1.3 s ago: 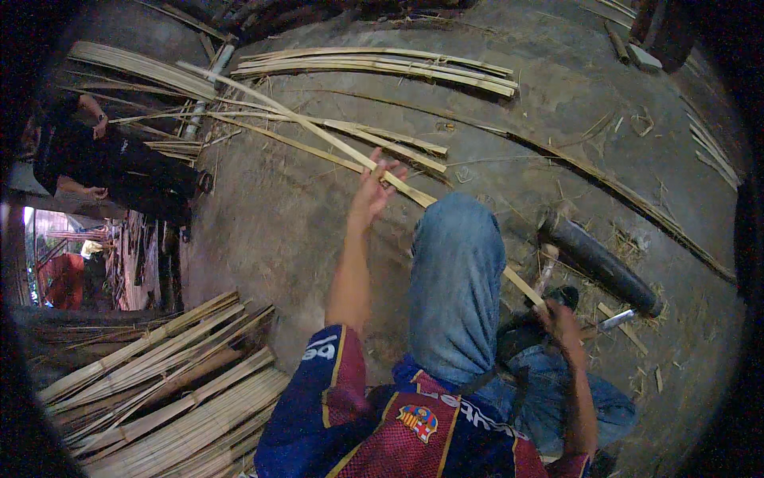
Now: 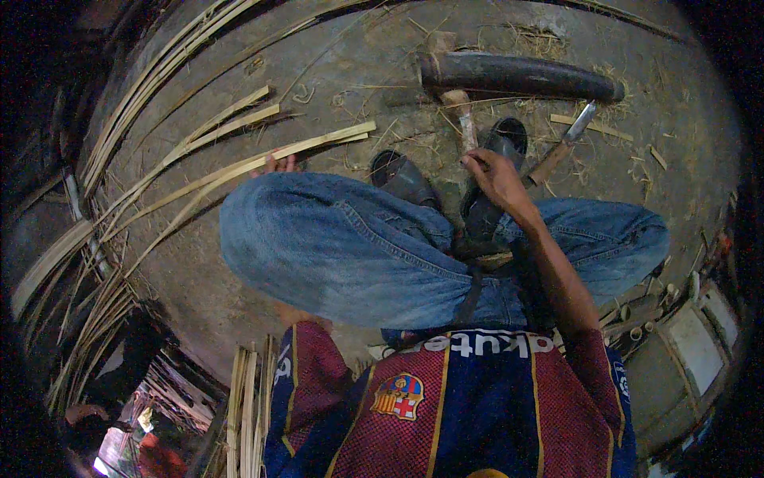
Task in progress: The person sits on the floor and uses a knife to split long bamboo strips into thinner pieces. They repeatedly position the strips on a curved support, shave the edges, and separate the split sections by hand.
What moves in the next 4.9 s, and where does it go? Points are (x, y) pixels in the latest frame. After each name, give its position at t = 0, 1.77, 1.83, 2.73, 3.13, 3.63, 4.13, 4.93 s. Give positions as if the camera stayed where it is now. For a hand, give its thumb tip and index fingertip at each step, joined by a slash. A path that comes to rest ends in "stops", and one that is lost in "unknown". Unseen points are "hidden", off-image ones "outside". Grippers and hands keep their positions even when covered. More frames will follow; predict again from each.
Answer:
knife with wooden handle: (565, 142) (565, 142) (565, 142) (565, 142) (565, 142) (565, 142) (589, 144) (485, 50)
long flat bamboo strip: (245, 167) (211, 178) stops
thin bamboo strip: hidden (384, 27) (383, 28) (437, 17) (481, 83) (492, 66) (500, 62) (446, 67)
left hand: (271, 280)/(278, 272) (387, 22)/(379, 12) (392, 23)/(382, 18) (459, 24)/(448, 15) (534, 96)/(522, 78) (447, 89)/(426, 96) (438, 87)/(428, 101) (433, 82)/(422, 85)
right hand: (469, 162)/(472, 156) (546, 155)/(570, 155) (548, 153)/(573, 154) (543, 149)/(568, 142) (574, 95)/(550, 85) (637, 116)/(617, 108) (559, 139)/(564, 143) (488, 110)/(492, 107)

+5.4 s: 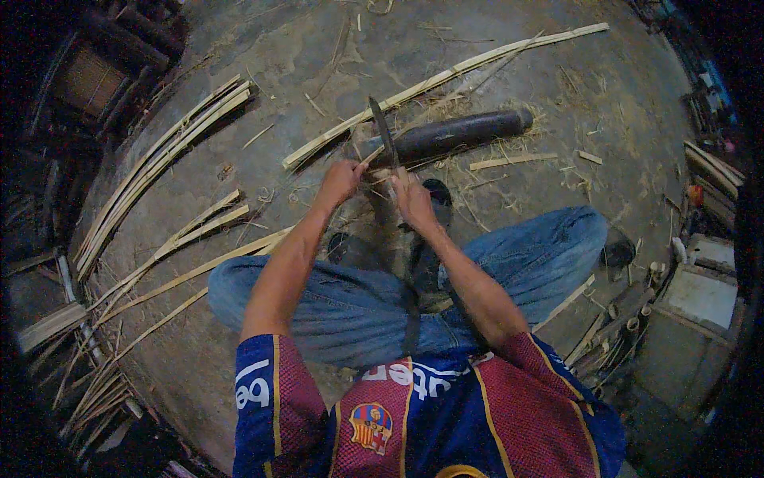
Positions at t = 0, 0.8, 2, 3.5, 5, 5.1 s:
knife with wooden handle: (388, 143) (405, 154) (446, 153) (420, 135) (423, 185) (425, 183)
thin bamboo strip: (375, 153) (383, 150) (297, 107) (380, 164) (349, 159) (352, 156)
short thin bamboo piece: hidden hidden hidden (473, 111) (369, 135) (387, 133)
left hand: (365, 165)/(358, 173) (367, 163)/(361, 171) (306, 111)/(309, 121) (369, 173)/(364, 179) (316, 113)/(323, 113) (314, 109)/(320, 108)
right hand: (395, 181)/(401, 179) (401, 175)/(410, 172) (424, 185)/(439, 190) (418, 173)/(425, 178) (415, 234)/(417, 225) (415, 233)/(416, 225)

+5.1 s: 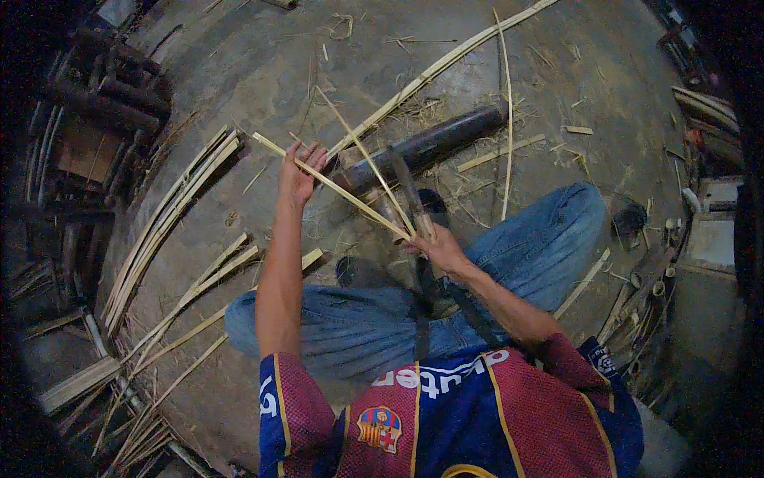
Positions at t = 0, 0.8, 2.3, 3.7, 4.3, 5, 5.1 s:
knife with wooden handle: (411, 194) (539, 158) (456, 143) (420, 153) (415, 154) (457, 121) (449, 107)
thin bamboo strip: (332, 185) hidden (578, 135) stops
thin bamboo piece: (510, 114) (508, 93) (426, 120) (434, 123) (425, 132) (362, 186) (351, 175)
left hand: (294, 147)/(301, 145) (332, 158)/(341, 165) (373, 188)/(368, 195) (364, 207)/(361, 207) (360, 208)/(358, 206) (362, 181)/(366, 191) (349, 160)/(358, 164)
right hand: (413, 243)/(413, 235) (510, 158)/(515, 161) (443, 180)/(454, 178) (427, 183)/(430, 184) (422, 188)/(425, 192) (438, 152)/(453, 155) (430, 131)/(447, 137)

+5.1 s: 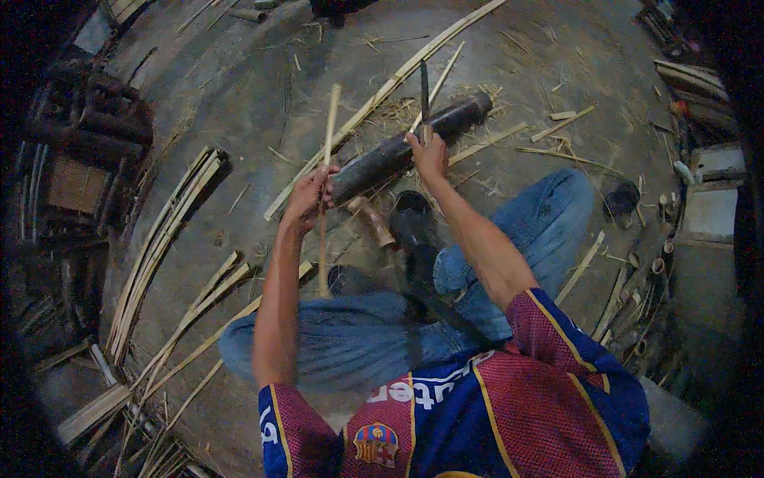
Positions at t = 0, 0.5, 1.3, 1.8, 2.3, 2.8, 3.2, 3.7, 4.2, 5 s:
knife with wooden handle: (425, 108) (417, 169) (416, 217) (412, 185) (513, 179) (502, 186) (490, 182) (479, 174) stops
long wide bamboo strip: (372, 102) (372, 102) (372, 102) (372, 102) (372, 102) (345, 98) (349, 69) (403, 88) (428, 86) (413, 95)
thin bamboo piece: (326, 189) (330, 213) (323, 198) (374, 147) (521, 137) (521, 137) (521, 137) (521, 137) (508, 128) (408, 156)
short thin bamboo piece: (439, 85) (406, 135) (332, 202) (376, 146) (461, 130) stops
left hand: (327, 172)/(337, 175) (321, 187)/(325, 180) (297, 166)/(306, 160) (297, 163)/(308, 161) (312, 200)/(293, 183) (306, 208)/(295, 195) (272, 171)/(259, 167) (312, 236)/(300, 230) (321, 218)/(313, 213) (327, 214)/(318, 209)
right hand: (407, 135)/(426, 138) (404, 197)/(409, 191) (413, 256)/(422, 246) (401, 201)/(404, 202) (493, 172)/(503, 180) (488, 182)/(499, 183) (482, 181)/(496, 180) (462, 155)/(469, 154) (471, 140)/(473, 144) (367, 248)/(364, 243)

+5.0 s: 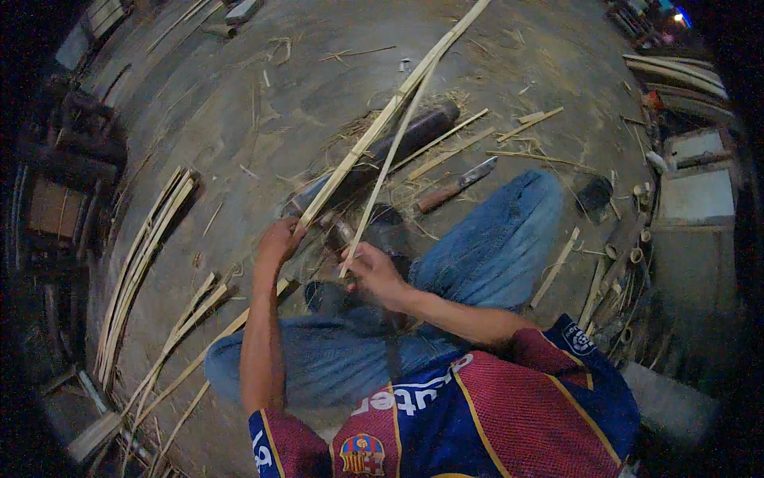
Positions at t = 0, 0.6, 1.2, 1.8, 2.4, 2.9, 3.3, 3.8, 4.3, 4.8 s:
long wide bamboo strip: (388, 114) (377, 119) (374, 122) (368, 123) (392, 128) (382, 135) (382, 135) (390, 118) (398, 126) (391, 130)
thin bamboo piece: (384, 171) (336, 198) (343, 201) (332, 208) (108, 215) (244, 274) (222, 280) (229, 275) stops
left hand: (306, 229)/(296, 224) (310, 215)/(298, 205) (343, 227)/(333, 223) (333, 226)/(327, 224) (110, 247)/(116, 244) (251, 336)/(255, 336) (243, 335)/(246, 331) (284, 243)/(255, 226) (335, 229)/(319, 229) (328, 231)/(312, 232)
right hand: (348, 261)/(344, 257) (350, 266)/(350, 268) (342, 272)/(344, 274) (348, 215)/(334, 235) (345, 186)/(339, 191) (343, 195)/(338, 201) (339, 196)/(335, 200) (334, 203)/(330, 201) (339, 207)/(342, 215) (439, 181)/(457, 186)

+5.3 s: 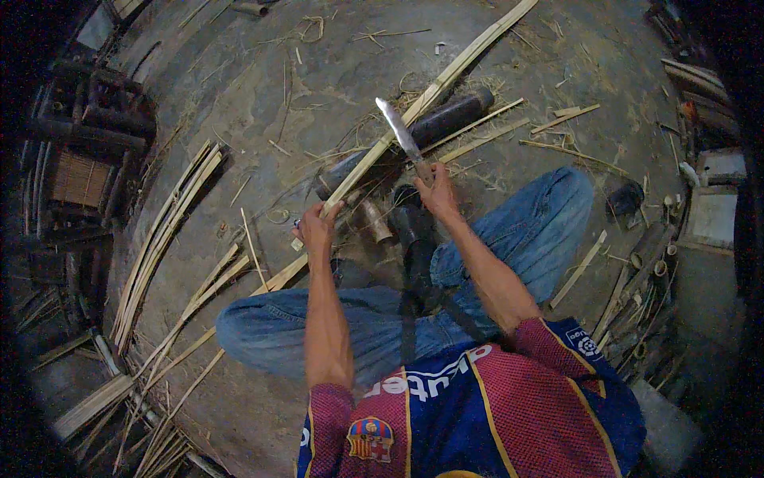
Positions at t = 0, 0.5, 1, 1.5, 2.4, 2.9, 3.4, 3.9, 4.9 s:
knife with wooden handle: (408, 143) (425, 141) (414, 147) (419, 148) (380, 109) (394, 112) (421, 138) (431, 135) (438, 142)
long wide bamboo strip: (408, 117) (412, 117) (413, 113) (416, 113) (411, 112) (425, 110) (441, 111) (422, 109) (418, 110)
left hand: (342, 205)/(322, 206) (342, 204)/(324, 204) (341, 204)/(328, 205) (343, 204)/(326, 204) (352, 212)/(342, 203) (357, 220)/(350, 203) (371, 204)/(364, 201) (357, 197)/(352, 213) (352, 201)/(342, 202)
right hand: (419, 176)/(435, 164) (422, 178)/(429, 164) (423, 186)/(427, 171) (425, 188)/(428, 175) (383, 139)/(402, 138) (393, 139)/(409, 139) (410, 142)/(415, 149) (436, 157)/(446, 157) (427, 174)/(433, 178)

